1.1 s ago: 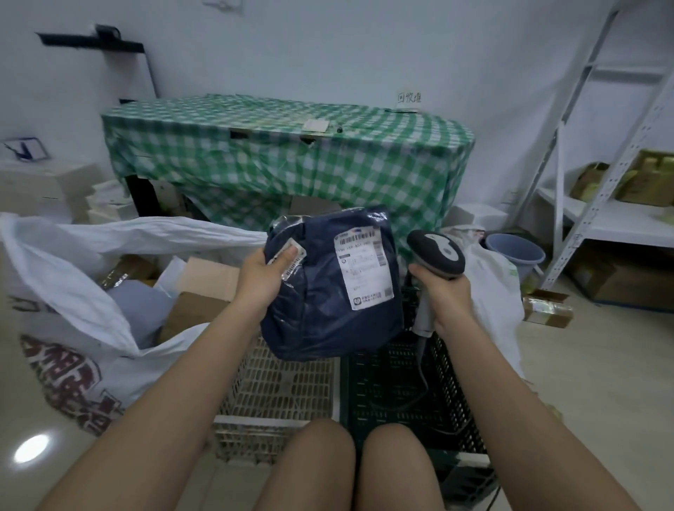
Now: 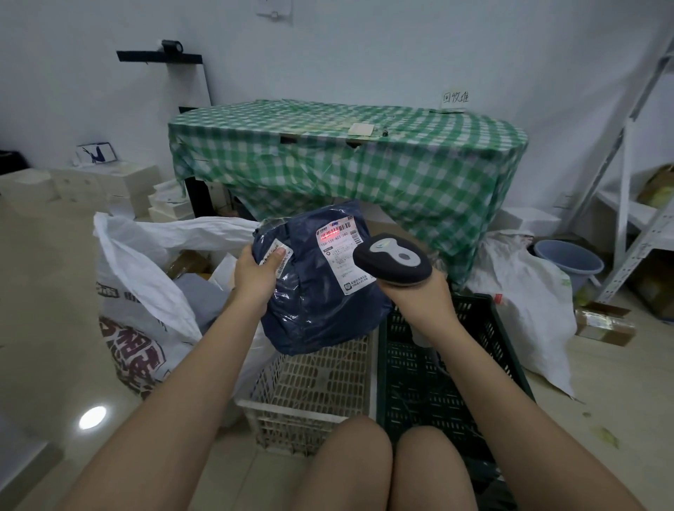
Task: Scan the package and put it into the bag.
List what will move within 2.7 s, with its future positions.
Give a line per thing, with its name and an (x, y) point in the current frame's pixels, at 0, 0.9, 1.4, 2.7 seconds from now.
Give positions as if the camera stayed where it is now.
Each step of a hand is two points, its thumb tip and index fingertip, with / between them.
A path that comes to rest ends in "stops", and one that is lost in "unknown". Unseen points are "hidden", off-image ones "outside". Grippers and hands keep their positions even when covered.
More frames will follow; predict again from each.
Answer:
dark blue plastic package: (319, 279) (190, 200) (230, 271) (214, 267)
handheld barcode scanner: (394, 266) (337, 223) (334, 251) (428, 162)
left hand: (280, 246)/(270, 243) (145, 180)/(134, 173) (254, 307)/(250, 270) (364, 203)/(363, 205)
right hand: (377, 274)/(389, 255) (319, 234)/(330, 223) (326, 264)/(337, 255) (416, 178)/(428, 159)

